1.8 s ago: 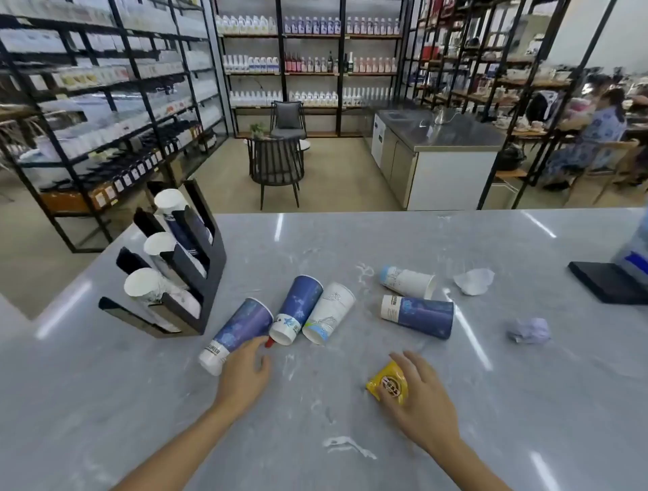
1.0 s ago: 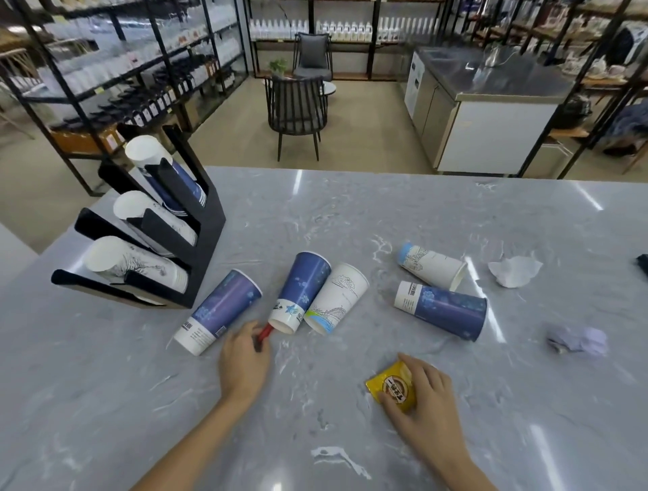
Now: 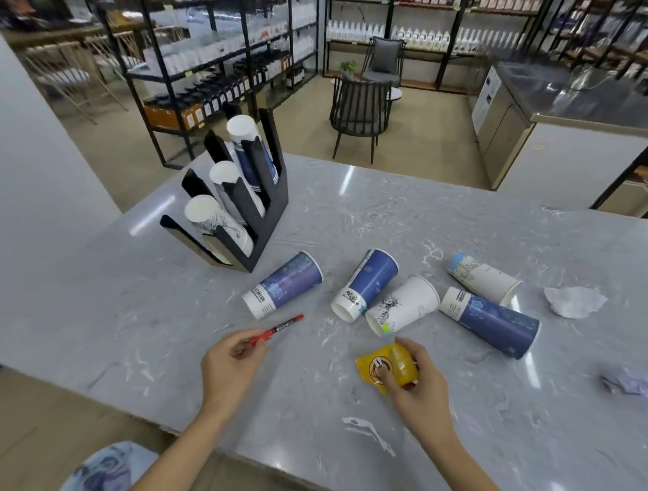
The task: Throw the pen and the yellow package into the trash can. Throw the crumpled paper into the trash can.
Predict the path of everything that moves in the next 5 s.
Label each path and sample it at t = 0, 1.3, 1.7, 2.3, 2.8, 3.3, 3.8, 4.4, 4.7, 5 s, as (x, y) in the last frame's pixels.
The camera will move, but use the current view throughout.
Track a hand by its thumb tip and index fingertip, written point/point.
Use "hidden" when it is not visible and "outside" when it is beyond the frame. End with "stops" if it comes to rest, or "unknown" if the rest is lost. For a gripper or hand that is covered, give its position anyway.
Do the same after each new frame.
red pen: (271, 331) outside outside outside outside outside stops
yellow package: (388, 366) (77, 470) outside outside outside outside stops
left hand: (262, 347)/(265, 331) outside outside outside outside outside outside outside outside outside/(171, 486)
right hand: (381, 372)/(393, 343) (36, 488)/(35, 455) outside/(53, 483) outside/(109, 481) outside/(115, 486) outside/(91, 489) outside/(71, 490) outside outside outside

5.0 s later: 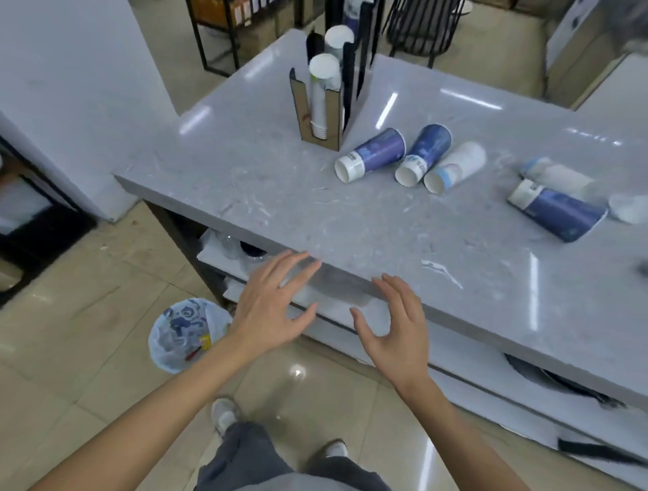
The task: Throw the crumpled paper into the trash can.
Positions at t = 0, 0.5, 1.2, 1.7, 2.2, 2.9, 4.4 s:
white crumpled paper: (630, 209) (630, 209) (630, 209) (630, 209) (636, 209) (647, 196) (430, 268)
purple crumpled paper: hidden outside outside outside outside outside (516, 265)
left hand: (315, 303)/(316, 261) (458, 282)/(467, 245) (617, 213)/(633, 192) outside (630, 230)/(643, 209) outside (449, 265)/(444, 261)
right hand: (356, 308)/(375, 280) (511, 306)/(540, 284) outside outside (646, 262)/outside outside (489, 275)/(493, 257)

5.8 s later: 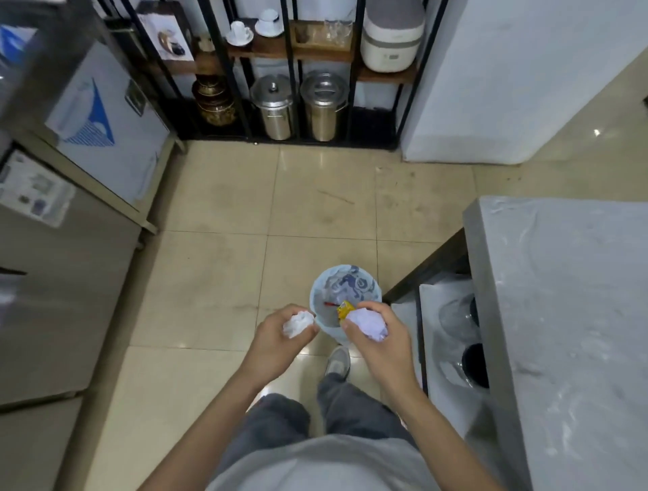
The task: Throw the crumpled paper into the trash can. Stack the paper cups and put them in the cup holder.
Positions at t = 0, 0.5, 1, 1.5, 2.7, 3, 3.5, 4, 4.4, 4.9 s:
white crumpled paper: (299, 324) (297, 287) (321, 292) (331, 301) hidden hidden hidden hidden hidden hidden
purple crumpled paper: (368, 323) (358, 290) (356, 302) (347, 302) (349, 303) (349, 303) (349, 303) (349, 303) (349, 303) hidden
left hand: (317, 328)/(315, 323) (308, 292)/(307, 288) (326, 295)/(324, 292) (333, 305)/(336, 297) (331, 302)/(341, 283) (336, 311)/(352, 292) (366, 331)/(394, 314) (492, 426)/(549, 416) outside outside
right hand: (345, 324)/(359, 305) (338, 289)/(350, 277) (345, 299)/(353, 298) (341, 304)/(347, 296) (350, 299)/(368, 291) (360, 312)/(384, 308) (400, 347)/(441, 354) outside outside unknown

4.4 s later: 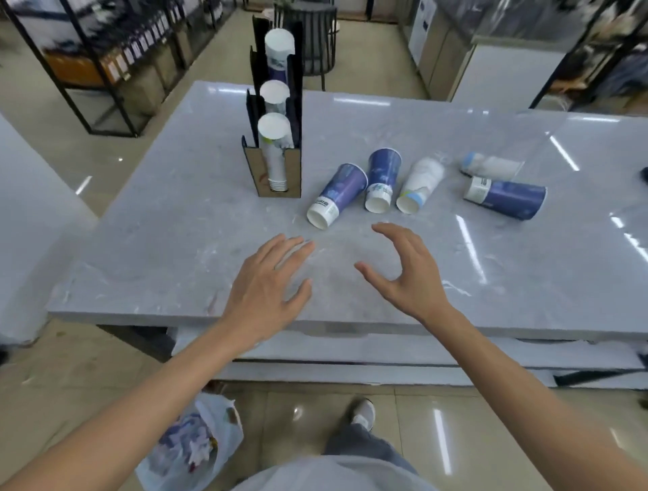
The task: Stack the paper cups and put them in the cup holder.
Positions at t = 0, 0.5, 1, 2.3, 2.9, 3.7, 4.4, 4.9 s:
white paper cup: (421, 184) (421, 184) (421, 184) (433, 154) (431, 173) (338, 190) (262, 242) (254, 247)
white paper cup: (492, 166) (492, 166) (493, 162) (491, 145) (469, 172) (369, 190) (268, 227) (258, 232)
left hand: (307, 279)/(308, 245) (405, 194)/(408, 173) (438, 170)/(430, 149) (438, 164)/(447, 122) (433, 182)/(447, 143) (338, 205)/(353, 157) (273, 263)/(254, 219) (263, 267)/(245, 213)
right hand: (361, 262)/(376, 229) (467, 190)/(479, 166) (504, 158)/(507, 139) (501, 158)/(497, 120) (468, 185)/(461, 136) (362, 211)/(349, 181) (272, 244)/(247, 237) (259, 249)/(235, 240)

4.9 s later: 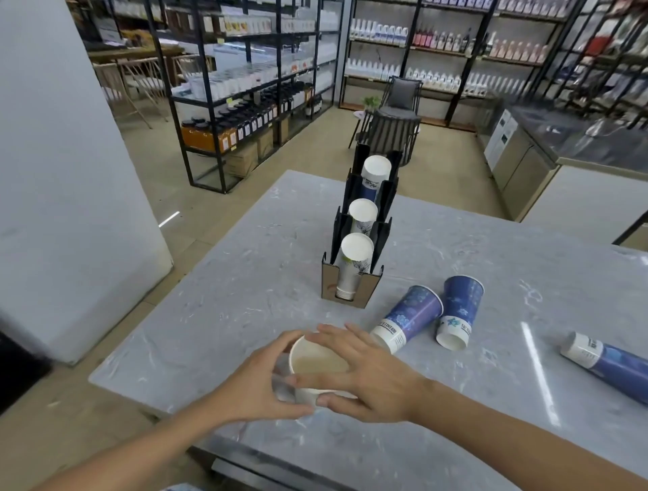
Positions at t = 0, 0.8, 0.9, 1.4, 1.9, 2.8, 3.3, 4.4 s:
purple-blue paper cup: (408, 318) (408, 318) (408, 318) (412, 317) (415, 320) (511, 327) (512, 340) (533, 338)
blue paper cup: (460, 311) (460, 311) (460, 311) (456, 315) (473, 312) (551, 324) (551, 341) (566, 343)
blue paper cup: (611, 364) (611, 364) (611, 364) (611, 364) (611, 364) (611, 364) (611, 364) (628, 372)
left hand: (315, 407)/(310, 332) (427, 313)/(424, 293) (432, 310)/(428, 291) (426, 334)/(410, 291) (419, 344)/(412, 294) (502, 346)/(516, 295) (503, 358)/(521, 309) (519, 355)/(532, 316)
right hand: (318, 391)/(294, 371) (480, 325)/(461, 297) (493, 324)/(470, 294) (483, 315)/(450, 290) (502, 316)/(469, 289) (542, 355)/(539, 297) (543, 367)/(535, 326) outside

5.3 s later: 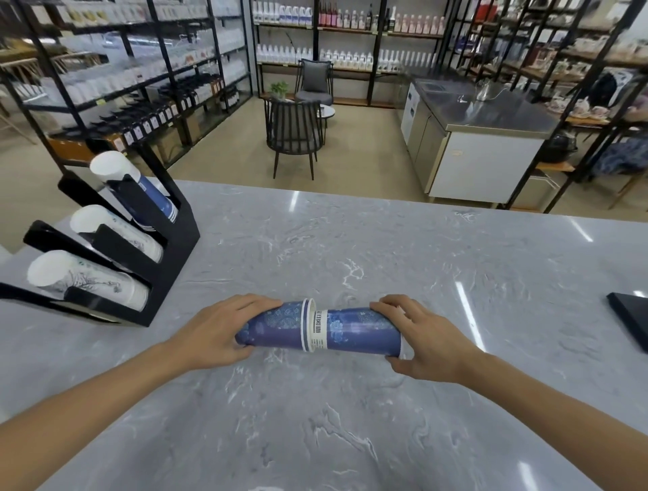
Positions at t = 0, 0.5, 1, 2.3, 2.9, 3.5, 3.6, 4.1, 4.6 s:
purple-blue paper cup: (271, 325) (284, 337) (242, 346) (114, 423) (116, 407) stops
blue paper cup: (309, 325) (328, 334) (286, 337) (100, 394) stops
blue paper cup: (356, 331) (338, 333) (298, 335) (96, 378) (87, 387) stops
left hand: (254, 345)/(277, 302) (269, 355)/(291, 308) (237, 371)/(250, 313) (144, 435)/(109, 398) (41, 482)/(13, 421) outside outside outside outside
right hand: (385, 362)/(372, 304) (329, 374)/(317, 306) (285, 372)/(269, 321) (92, 416)/(53, 412) (44, 439)/outside outside outside outside/(21, 406) outside

